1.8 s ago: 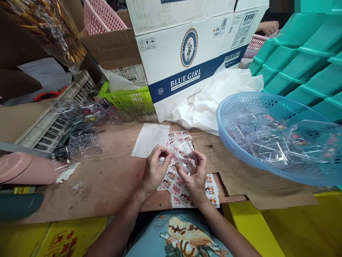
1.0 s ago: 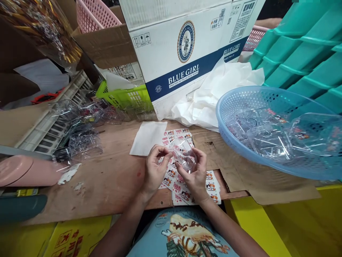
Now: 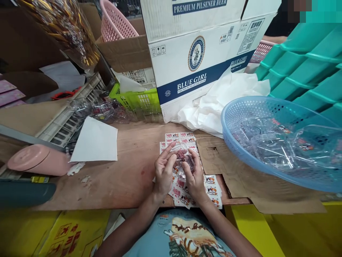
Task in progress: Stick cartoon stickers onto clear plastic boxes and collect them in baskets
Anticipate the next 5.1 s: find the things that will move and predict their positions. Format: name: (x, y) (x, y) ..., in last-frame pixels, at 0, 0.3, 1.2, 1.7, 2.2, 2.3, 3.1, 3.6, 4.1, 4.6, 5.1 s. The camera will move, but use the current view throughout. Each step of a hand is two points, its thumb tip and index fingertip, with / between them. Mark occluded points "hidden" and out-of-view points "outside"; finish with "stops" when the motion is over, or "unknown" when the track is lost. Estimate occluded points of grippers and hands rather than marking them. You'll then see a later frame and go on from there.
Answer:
clear plastic box: (182, 160) (180, 160) (174, 166) (175, 165) (176, 168) (174, 167) (168, 168) (166, 168) (167, 167) (168, 172) (171, 174)
left hand: (177, 155)/(175, 143) (173, 153)/(174, 145) (170, 167)/(175, 155) (169, 164)/(177, 154) (164, 166)/(176, 154) (164, 168)/(174, 154) (164, 164)/(167, 160) (160, 172)/(167, 157) (162, 167)/(168, 155) (157, 167)/(170, 158) (166, 172)/(178, 163)
right hand: (184, 163)/(188, 150) (187, 162)/(186, 152) (167, 170)/(174, 168) (170, 168)/(176, 168) (170, 176)/(173, 159) (172, 174)/(173, 159) (167, 175)/(168, 161) (172, 174)/(168, 158) (172, 175)/(169, 157) (171, 177)/(173, 167) (172, 174)/(173, 173)

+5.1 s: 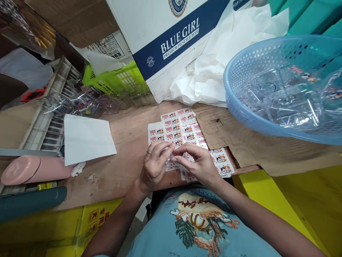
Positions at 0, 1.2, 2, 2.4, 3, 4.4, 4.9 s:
clear plastic box: (172, 158) (171, 163) (163, 163) (162, 162) (179, 152) (184, 155) (183, 154)
left hand: (167, 157)/(178, 146) (176, 163)/(180, 153) (172, 164)/(173, 161) (168, 160)/(174, 155) (184, 148)/(188, 147) (186, 152)/(191, 145) (183, 150)/(188, 146)
right hand: (173, 158)/(174, 157) (181, 158)/(182, 161) (177, 163)/(175, 166) (175, 159)/(174, 163) (191, 151)/(189, 152) (192, 152)/(192, 154) (196, 148)/(194, 153)

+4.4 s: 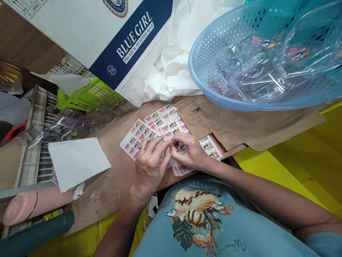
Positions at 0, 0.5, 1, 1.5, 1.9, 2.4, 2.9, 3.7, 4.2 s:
clear plastic box: (166, 154) (165, 153) (166, 151) (167, 140) (152, 145) (149, 146) (148, 150) hidden hidden
white backing paper sheet: (77, 162) (77, 162) (77, 162) (77, 162) (77, 162) (77, 162) (77, 162) (77, 162) (109, 138)
left hand: (168, 150)/(171, 143) (165, 149)/(169, 144) (165, 148)/(169, 142) (156, 145)/(159, 141) (148, 147)/(145, 146) (146, 151)/(147, 151) (147, 153)/(143, 159) (98, 176)/(87, 177) (123, 158)/(118, 148)
right hand: (174, 148)/(174, 151) (178, 144)/(177, 149) (170, 144)/(170, 147) (171, 147)/(158, 129) (159, 153)/(148, 139) (157, 153)/(148, 140) (157, 155)/(146, 142) unknown

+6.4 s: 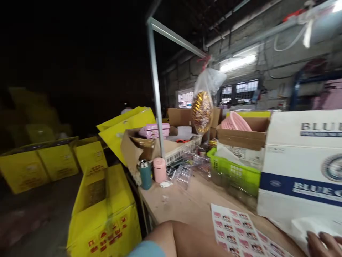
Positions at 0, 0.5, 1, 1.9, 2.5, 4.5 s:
cartoon sticker sheet: (235, 232) (235, 232) (235, 232) (235, 232) (235, 232) (227, 238)

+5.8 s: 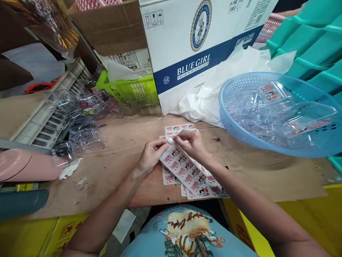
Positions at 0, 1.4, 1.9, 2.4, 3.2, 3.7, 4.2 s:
clear plastic box: hidden hidden (67, 146) (78, 150) (102, 158) (150, 158) (173, 158)
cartoon sticker sheet: (183, 166) (168, 142) stops
cartoon sticker: hidden (171, 140) (219, 97) (143, 118) (130, 114) (168, 148) (176, 158)
left hand: (171, 145)/(173, 143) (168, 162)/(166, 140) (138, 144)/(135, 132) unknown
right hand: (175, 137)/(177, 144) (182, 136)/(183, 138) (198, 142)/(212, 111) (155, 165)/(153, 132) (126, 165)/(136, 117) (199, 183)/(178, 145) (214, 182)/(187, 160)

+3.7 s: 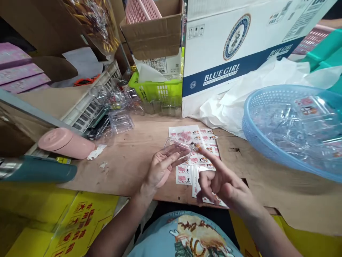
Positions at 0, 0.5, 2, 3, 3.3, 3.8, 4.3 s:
clear plastic box: (177, 151) (200, 155) (229, 158) (322, 111) (322, 111) (322, 111) hidden
cartoon sticker sheet: (185, 141) (185, 141) (185, 141) (189, 149) (198, 152) (170, 138) (170, 138)
cartoon sticker: (192, 146) (197, 158) (218, 161) hidden hidden hidden hidden
cartoon sticker: hidden hidden hidden hidden hidden (191, 138) (201, 106)
left hand: (179, 155)/(181, 146) (199, 164)/(199, 160) (210, 164)/(215, 165) (183, 137)/(185, 137) (187, 142)/(189, 142) (183, 128)/(201, 137) (189, 156)/(185, 142)
right hand: (225, 182)/(200, 146) (236, 188)/(206, 163) (230, 172)/(244, 141) (196, 135)/(196, 125) (195, 133)/(194, 138) (201, 141)/(196, 135) (212, 128)/(214, 111)

